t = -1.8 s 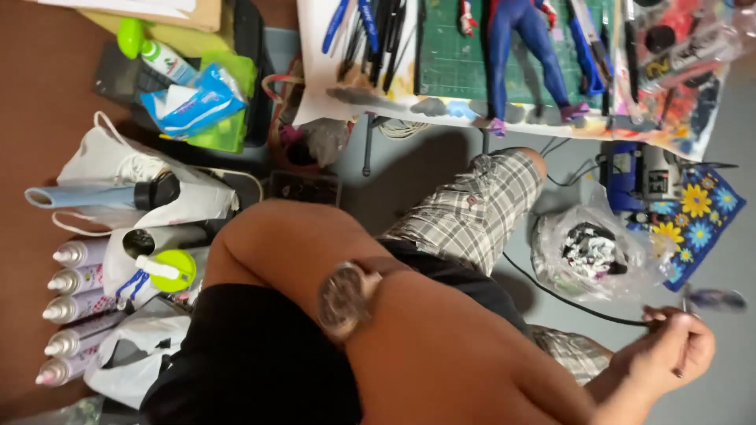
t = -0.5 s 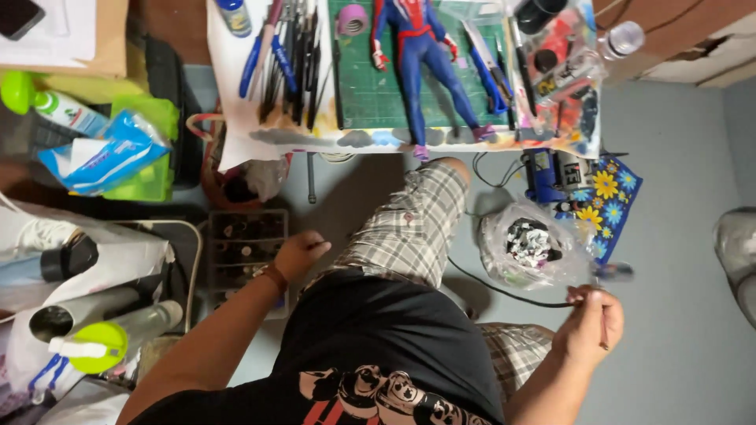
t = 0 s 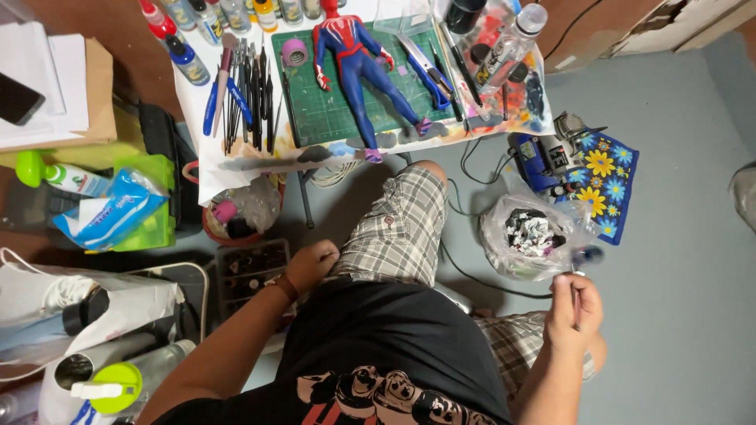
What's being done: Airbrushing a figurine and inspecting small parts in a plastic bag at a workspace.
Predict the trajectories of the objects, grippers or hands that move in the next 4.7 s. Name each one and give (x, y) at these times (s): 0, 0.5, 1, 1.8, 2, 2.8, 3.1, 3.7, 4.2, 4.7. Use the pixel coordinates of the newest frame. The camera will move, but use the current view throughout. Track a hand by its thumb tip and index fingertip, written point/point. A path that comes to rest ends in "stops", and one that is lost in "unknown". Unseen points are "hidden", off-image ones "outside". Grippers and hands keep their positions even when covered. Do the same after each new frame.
airbrush with paint cup: (575, 289) (576, 290) (574, 290) (576, 294) (577, 296) (567, 315) (559, 310) (553, 286) (599, 288) (658, 279)
left hand: (336, 256)/(337, 259) (336, 255)/(336, 257) (332, 256)/(333, 258) (331, 256)/(332, 258) (330, 256)/(330, 260) (328, 257)/(329, 258) (329, 257)/(329, 258) (331, 257)/(330, 260) (377, 256)/(375, 251) (421, 263)/(417, 264)
right hand: (561, 278)/(560, 285) (562, 283)/(561, 286) (567, 285)/(561, 288) (563, 285)/(560, 288) (568, 287)/(559, 296) (544, 308)/(544, 306) (541, 305)/(537, 306) (525, 286)/(534, 284) (563, 288)/(578, 293) (612, 284)/(636, 285)

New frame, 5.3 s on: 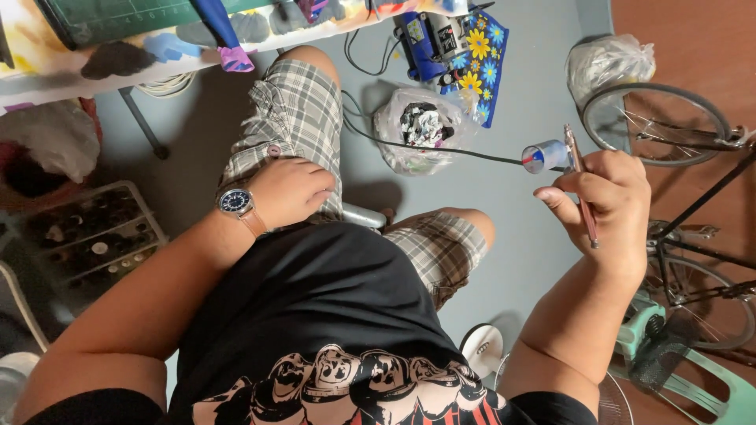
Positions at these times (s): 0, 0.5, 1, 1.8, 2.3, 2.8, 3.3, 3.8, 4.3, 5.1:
airbrush with paint cup: (579, 185) (574, 184) (567, 183) (557, 180) (488, 167) (478, 182) (480, 179) (481, 177) (483, 177) (491, 183)
right hand: (538, 196)/(560, 191) (532, 195)/(553, 190) (527, 194)/(548, 189) (532, 182)/(532, 189) (485, 175)/(472, 167) (465, 180)/(460, 177) (467, 174)/(463, 172) (472, 174)/(467, 171) (473, 174)/(468, 170) (478, 178)/(473, 178)

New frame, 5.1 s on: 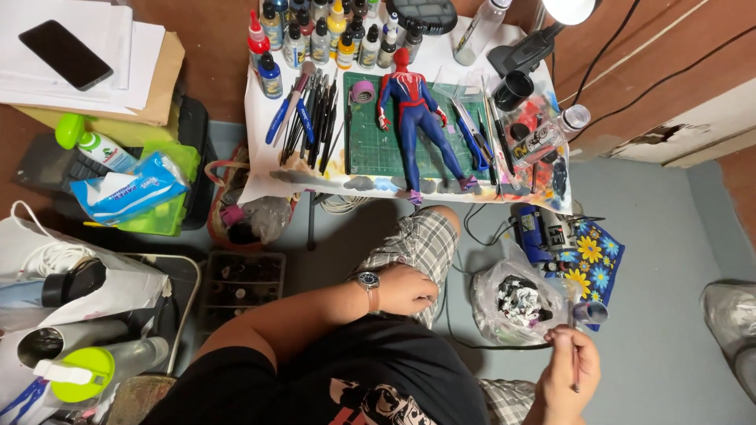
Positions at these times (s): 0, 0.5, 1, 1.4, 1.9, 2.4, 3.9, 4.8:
airbrush with paint cup: (574, 344) (566, 341) (561, 346) (562, 348) (556, 349) (551, 348) stops
right hand: (562, 335)/(557, 334) (554, 336)/(549, 331) (548, 337)/(545, 335) (554, 341)/(540, 345) (542, 339)/(537, 338) (536, 341)/(531, 343) (524, 343)/(529, 336) (537, 342)/(532, 344)

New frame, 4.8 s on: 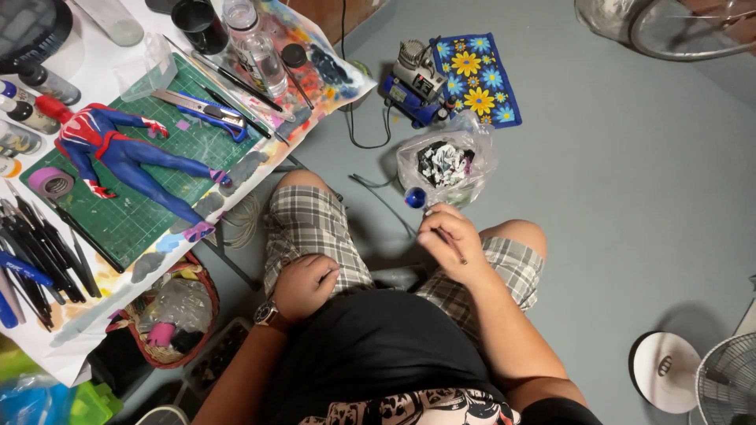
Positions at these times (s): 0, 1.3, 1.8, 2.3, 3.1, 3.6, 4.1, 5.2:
airbrush with paint cup: (435, 224) (449, 218) (447, 221) (438, 232) (442, 245) (439, 239) (439, 239) (432, 217)
left hand: (338, 272)/(336, 269) (334, 271)/(335, 272) (337, 272)/(337, 269) (335, 271)/(336, 268) (291, 113)/(289, 121) (286, 113)/(285, 122) (278, 102)/(276, 101) outside/(220, 6)
right hand: (421, 234)/(422, 236) (437, 221)/(436, 225) (432, 222)/(431, 224) (420, 240)/(423, 241) (415, 258)/(417, 249) (416, 251)/(415, 243) (417, 248)/(415, 241) (416, 224)/(415, 221)

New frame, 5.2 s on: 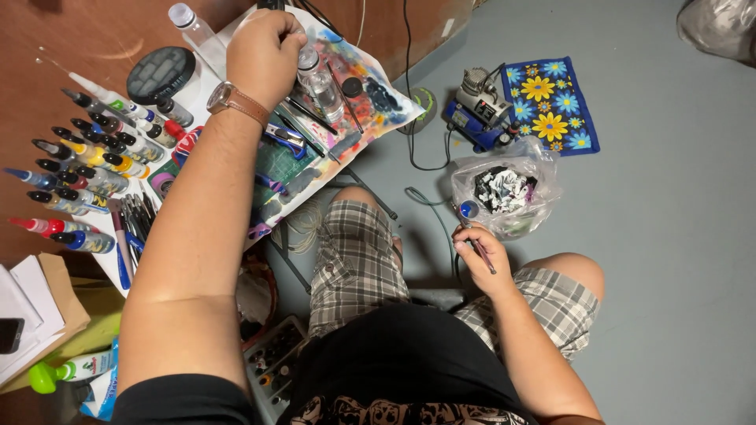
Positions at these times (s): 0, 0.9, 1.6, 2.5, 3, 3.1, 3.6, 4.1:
clear plastic dropper: hidden (282, 40) (284, 36) (473, 199) (472, 206) stops
left hand: (298, 36)/(297, 48) (301, 47)/(294, 46) (269, 25)/(269, 21) (477, 199)/(482, 190) (476, 206)/(475, 199) stops

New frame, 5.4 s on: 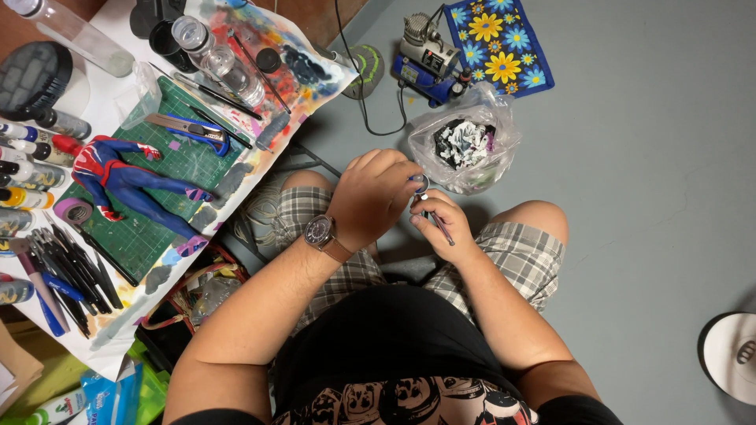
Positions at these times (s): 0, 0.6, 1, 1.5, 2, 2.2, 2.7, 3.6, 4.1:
airbrush with paint cup: (430, 210) (429, 210) (430, 210) (432, 209) (431, 206) (431, 206) (432, 207) (448, 193) (462, 207)
clear plastic dropper: (416, 178) (401, 168) (398, 168) (242, 70) (152, 12) (156, 13) (162, 19) hidden hidden
left hand: (420, 178)/(417, 171) (403, 169)/(402, 161) (401, 169)/(400, 158) (231, 78)/(224, 70) (155, 19)/(154, 19) (158, 18)/(159, 19) (142, 16)/(148, 22) (226, 118)/(221, 120) (283, 217)/(272, 224)
right hand: (411, 216)/(413, 211) (410, 216)/(412, 211) (410, 216)/(411, 211) (415, 214)/(414, 212) (416, 212)/(415, 212) (416, 213)/(415, 211) (417, 212)/(416, 210) (432, 196)/(433, 194) (442, 211)/(442, 208)

